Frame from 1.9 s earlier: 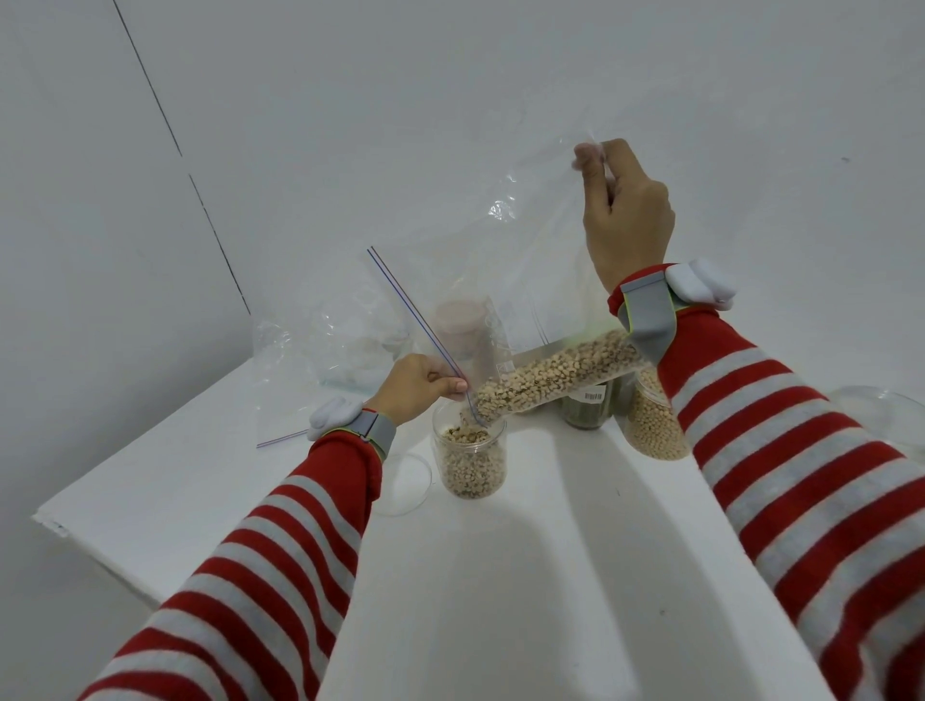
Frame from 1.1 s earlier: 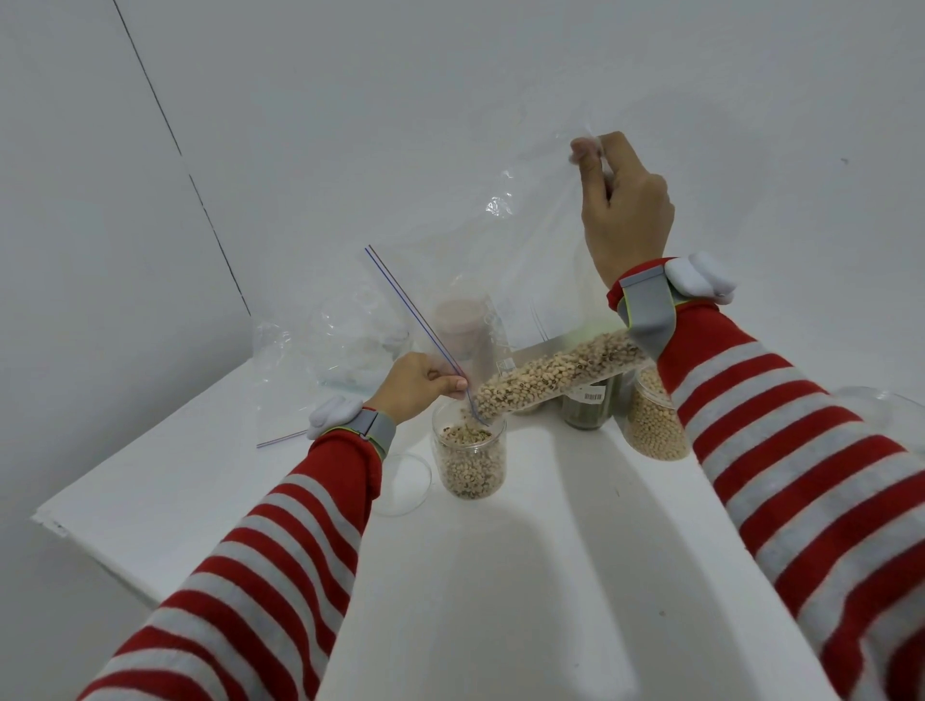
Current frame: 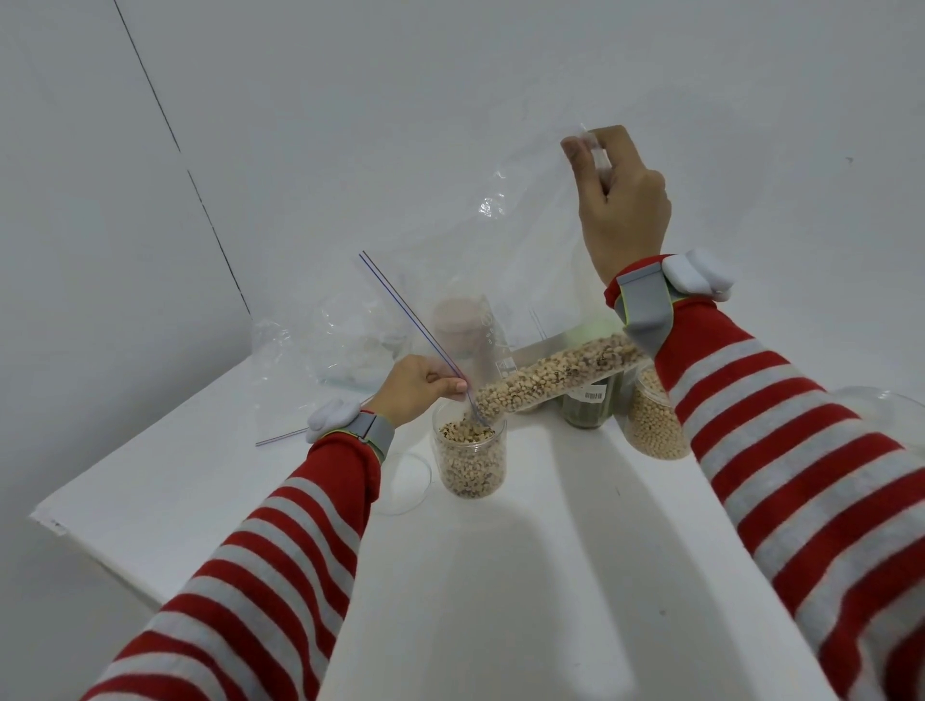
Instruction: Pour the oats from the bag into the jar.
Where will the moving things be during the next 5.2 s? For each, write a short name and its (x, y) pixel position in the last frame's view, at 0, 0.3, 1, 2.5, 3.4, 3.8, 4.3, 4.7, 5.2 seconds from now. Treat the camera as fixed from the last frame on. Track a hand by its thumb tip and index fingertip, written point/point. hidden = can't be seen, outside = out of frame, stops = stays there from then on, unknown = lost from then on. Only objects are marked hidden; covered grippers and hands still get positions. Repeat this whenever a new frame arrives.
clear zip bag with red-blue seal: (509, 292) (507, 289) (505, 291) (493, 283) (482, 282) (485, 284) (488, 286) (492, 294) (481, 310)
left hand: (459, 387)/(457, 388) (460, 384)/(460, 386) (463, 385)/(461, 388) (454, 383)/(456, 379) (451, 396)/(455, 393) (450, 397)/(453, 394) (453, 401)/(457, 399) (438, 341)/(450, 332) (433, 341)/(447, 338)
right hand: (578, 139)/(585, 149) (577, 134)/(584, 147) (576, 139)/(581, 151) (554, 123)/(564, 137) (539, 120)/(541, 139) (547, 118)/(544, 137) (547, 119)/(543, 142) (542, 139)/(537, 160) (598, 326)/(601, 328)

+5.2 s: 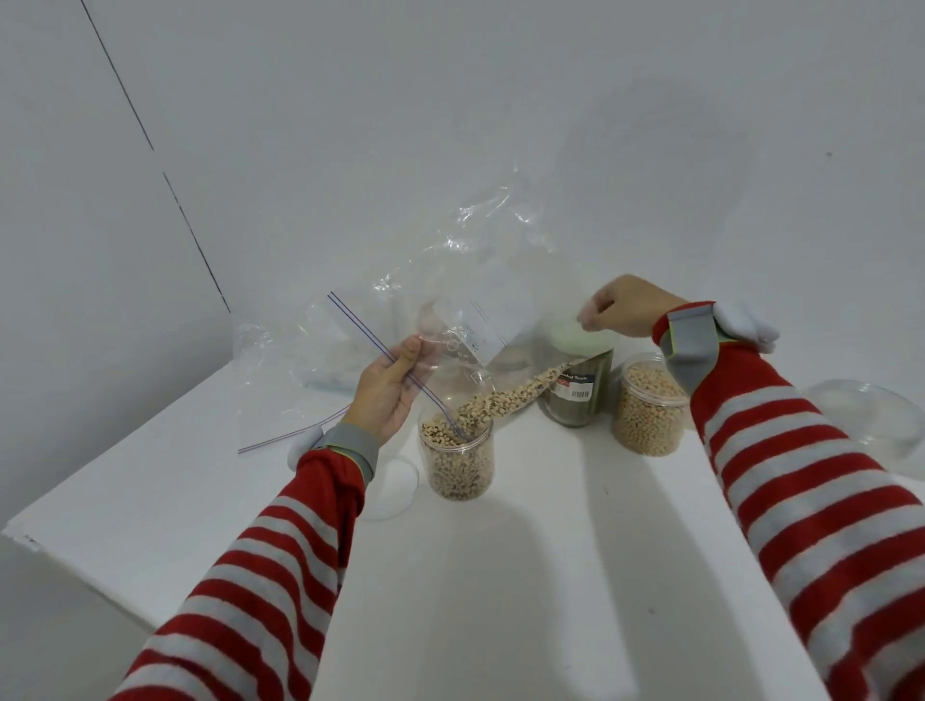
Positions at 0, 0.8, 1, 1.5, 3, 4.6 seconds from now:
clear zip bag with red-blue seal: (465, 311) (451, 296) (455, 291) (453, 276) (433, 264) (333, 377)
left hand: (417, 343)/(431, 340) (429, 410)/(427, 407) (430, 406)/(431, 401) (433, 397)/(432, 388) (429, 390)/(425, 382) (411, 423)/(393, 409)
right hand: (583, 325)/(587, 327) (575, 259)/(588, 269) (585, 252)/(599, 264) (586, 235)/(605, 249) (560, 204)/(579, 215) (438, 485)/(475, 410)

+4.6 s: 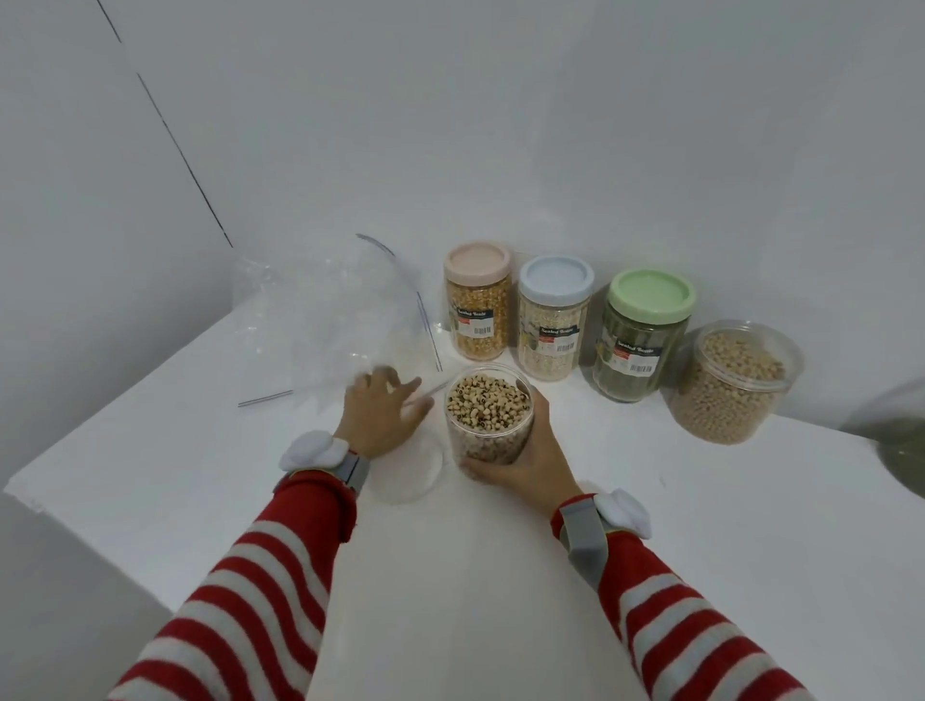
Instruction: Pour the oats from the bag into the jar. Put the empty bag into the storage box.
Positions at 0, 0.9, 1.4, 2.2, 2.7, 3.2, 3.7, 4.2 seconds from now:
clear jar of speckled grains: (488, 422) (496, 425) (508, 430) (528, 439) (855, 448) (855, 407) stops
clear round jar lid: (403, 467) (495, 404) (509, 391) (534, 413) (878, 425) (879, 380) stops
clear jar of green beans: (896, 441) (896, 441) (896, 441) (896, 441) (896, 441) outside outside outside
left hand: (435, 394)/(414, 374) (514, 444)/(476, 402) (548, 412)/(498, 367) (564, 457)/(573, 386) (773, 454)/(684, 389) (773, 434)/(679, 382) (592, 381)/(504, 371) (542, 359)/(515, 334)

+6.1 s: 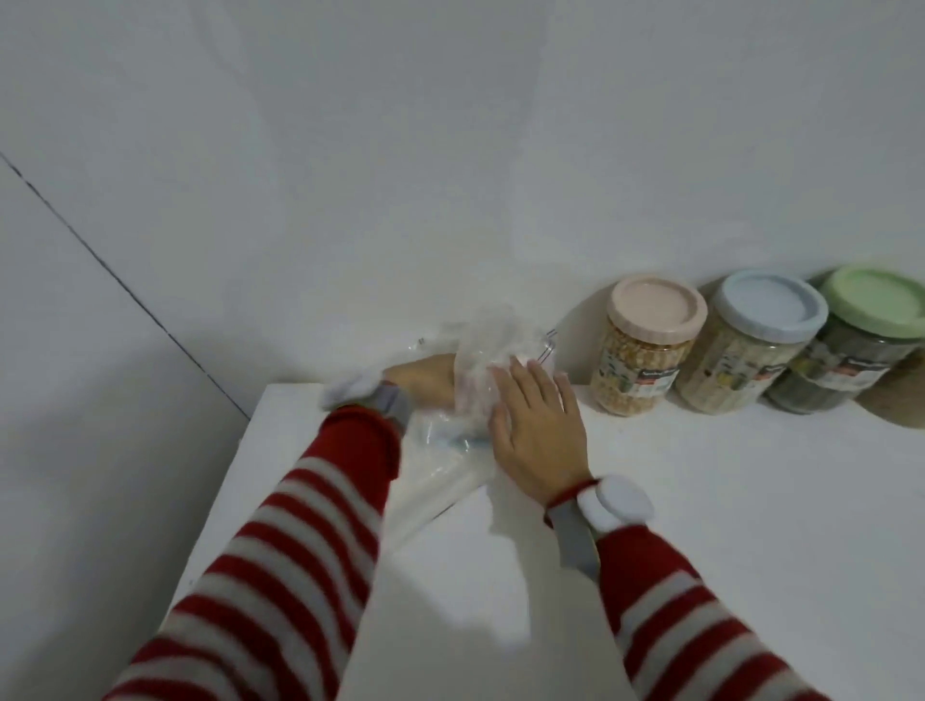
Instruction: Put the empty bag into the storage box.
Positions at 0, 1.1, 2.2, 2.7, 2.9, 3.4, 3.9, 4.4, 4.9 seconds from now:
clear zip bag with red-blue seal: (484, 379) (500, 365) (501, 362) hidden hidden hidden hidden hidden hidden
crumpled clear zip bag: (445, 419) (466, 366) (468, 352) hidden hidden hidden hidden hidden hidden
light blue rectangular box lid: (460, 438) (460, 438) (461, 450) (490, 447) (491, 418) (483, 415) (486, 418) (500, 423) (493, 426)
clear rectangular storage box: (480, 397) (480, 397) (485, 392) (475, 425) (489, 459) (484, 460) (487, 460) stops
left hand: (464, 396)/(476, 381) (468, 391)/(467, 372) (475, 390)/(472, 387) (452, 420)/(464, 422) (445, 418)/(464, 400) (454, 369)/(434, 374) (435, 358)/(431, 371) (429, 359)/(428, 381) (423, 368)/(426, 386)
right hand: (499, 408)/(495, 375) (506, 397)/(502, 361) (491, 472)/(495, 474) (486, 399)/(500, 385) (477, 370)/(499, 369) (467, 360)/(496, 364) (475, 361)/(495, 376) (518, 353)/(538, 401) (520, 355)/(531, 403)

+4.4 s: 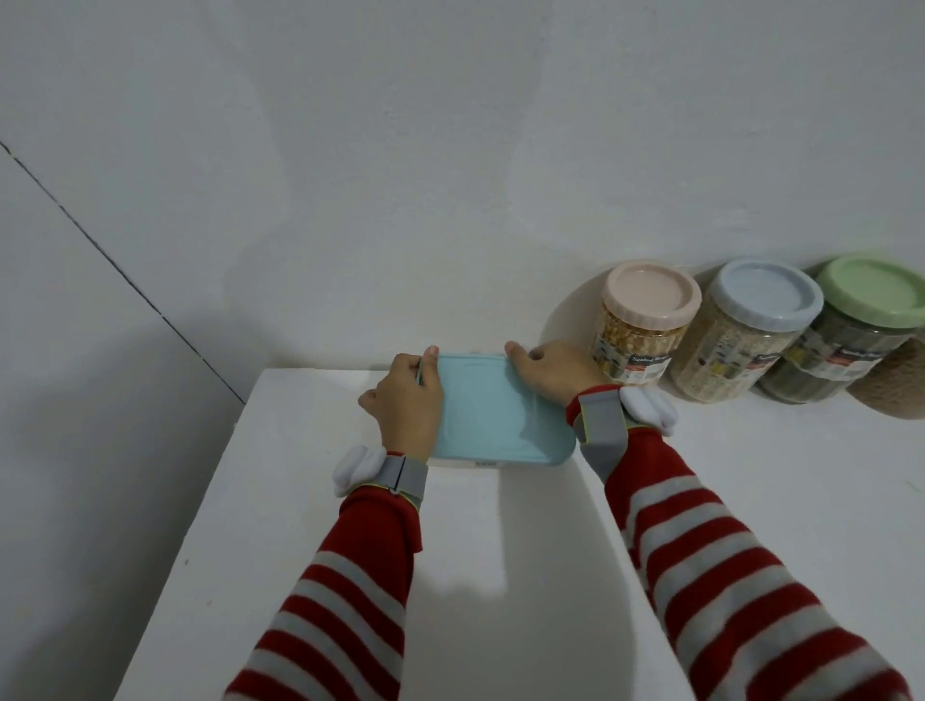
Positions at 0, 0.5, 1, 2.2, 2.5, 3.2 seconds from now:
left hand: (424, 345)/(424, 367) (419, 353)/(421, 372) (415, 352)/(416, 367) (410, 354)/(409, 395) (409, 361)/(407, 411) (413, 367)/(414, 413)
right hand: (513, 340)/(533, 388) (516, 342)/(526, 390) (473, 347)/(499, 380) (557, 360)/(551, 400) (556, 358)/(553, 402) (557, 360)/(543, 407)

